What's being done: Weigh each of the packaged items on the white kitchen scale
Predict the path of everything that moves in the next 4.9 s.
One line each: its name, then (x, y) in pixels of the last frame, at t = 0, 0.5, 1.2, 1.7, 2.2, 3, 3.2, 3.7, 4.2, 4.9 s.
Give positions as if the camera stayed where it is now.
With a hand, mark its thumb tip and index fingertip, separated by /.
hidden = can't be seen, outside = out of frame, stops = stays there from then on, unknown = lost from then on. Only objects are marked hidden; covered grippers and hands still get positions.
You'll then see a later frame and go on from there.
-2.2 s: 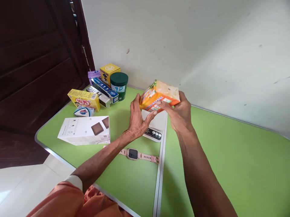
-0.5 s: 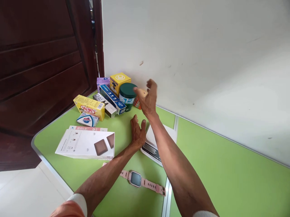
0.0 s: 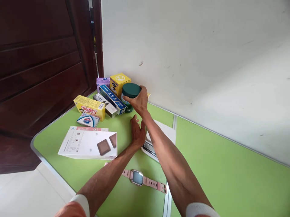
green lidded tub: (130, 96) (177, 103) (175, 129) (170, 127) stops
left hand: (141, 121)/(138, 115) (137, 117)/(136, 113) (142, 117)/(142, 115) (145, 119)/(146, 117) (146, 120)/(147, 117) (148, 121)/(149, 121) stops
right hand: (123, 96)/(137, 84) (170, 108)/(200, 87) (170, 130)/(196, 113) (176, 133)/(200, 115) (194, 147)/(186, 136) (190, 147)/(179, 143) (191, 148)/(179, 144) stops

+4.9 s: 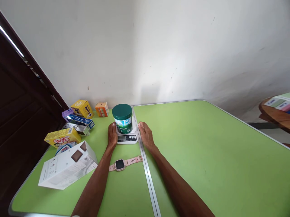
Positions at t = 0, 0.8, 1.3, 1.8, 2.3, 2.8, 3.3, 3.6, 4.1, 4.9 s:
green lidded tub: (123, 119) (123, 119) (123, 119) (122, 118) (133, 110) (181, 121) (192, 119) (195, 112) (194, 102) (186, 104)
left hand: (113, 122)/(117, 124) (113, 122)/(117, 126) (113, 122)/(117, 126) (128, 126)/(120, 119) (141, 122)/(128, 114) (189, 136)/(171, 120) (195, 133)/(180, 117) (193, 126)/(180, 114) (191, 126)/(181, 116) (165, 169)/(159, 150)

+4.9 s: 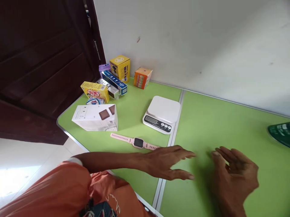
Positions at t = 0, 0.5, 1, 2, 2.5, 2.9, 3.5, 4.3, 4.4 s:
large white box: (96, 117) (96, 117) (99, 116) (170, 100) stops
left hand: (197, 183)/(198, 157) (101, 138)/(70, 116) (96, 126)/(90, 114) (162, 108)/(153, 91) (157, 107)/(150, 95) (154, 106)/(150, 98) (154, 106)/(149, 97) (153, 105)/(149, 100) (152, 105)/(149, 101)
right hand: (207, 148)/(229, 150) (110, 137)/(125, 111) unknown

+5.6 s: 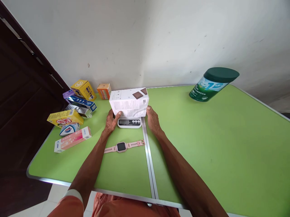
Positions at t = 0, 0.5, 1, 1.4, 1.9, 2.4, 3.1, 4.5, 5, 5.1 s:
large white box: (129, 102) (129, 102) (129, 103) (129, 102) (129, 102) (130, 102) (144, 98) (235, 85) (216, 88) (213, 89)
left hand: (120, 111)/(118, 109) (120, 111)/(119, 109) (121, 111)/(119, 109) (121, 111)/(118, 109) (121, 112)/(118, 109) (121, 111)/(118, 109) (133, 113)/(123, 105) (204, 105)/(194, 97) (197, 112)/(189, 98) (198, 121)/(189, 105)
right hand: (148, 106)/(140, 108) (148, 106)/(140, 108) (148, 106)/(140, 108) (148, 106)/(140, 109) (148, 105)/(140, 108) (148, 106)/(140, 107) (168, 102)/(155, 97) (220, 98)/(227, 99) unknown

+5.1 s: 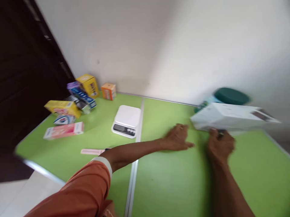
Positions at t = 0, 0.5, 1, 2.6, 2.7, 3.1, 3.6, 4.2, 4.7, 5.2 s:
pink toothpaste box: (64, 131) (64, 131) (66, 132) (128, 114) stops
left hand: (196, 147)/(191, 127) (107, 142)/(107, 126) (58, 138)/(51, 129) (110, 108)/(111, 104) (109, 108)/(110, 104) (109, 108)/(110, 105) (111, 109)/(111, 106) (112, 110)/(112, 107) (114, 111)/(113, 107) (116, 113)/(114, 108)
right hand: (212, 125)/(207, 127) (151, 145)/(151, 134) (76, 138)/(74, 124) (147, 116)/(147, 111) (148, 116)/(145, 112) (146, 116)/(141, 114) (147, 116)/(140, 115) (145, 116)/(139, 116) stops

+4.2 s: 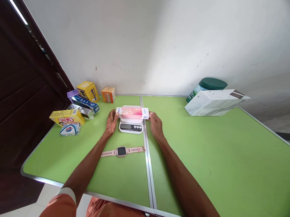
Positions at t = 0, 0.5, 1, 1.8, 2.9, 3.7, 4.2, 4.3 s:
pink toothpaste box: (132, 113) (132, 113) (133, 113) (149, 110) (210, 130) (214, 118) stops
left hand: (117, 112)/(115, 109) (120, 113)/(116, 110) (122, 114)/(118, 111) (137, 115)/(129, 103) (192, 132)/(185, 125) (189, 151)/(187, 137) (96, 132)/(96, 127) (78, 129)/(75, 124)
right hand: (151, 112)/(143, 113) (150, 112)/(144, 114) (151, 112)/(143, 115) (165, 113)/(160, 108) (199, 133)/(228, 133) (191, 116)/(221, 120) unknown

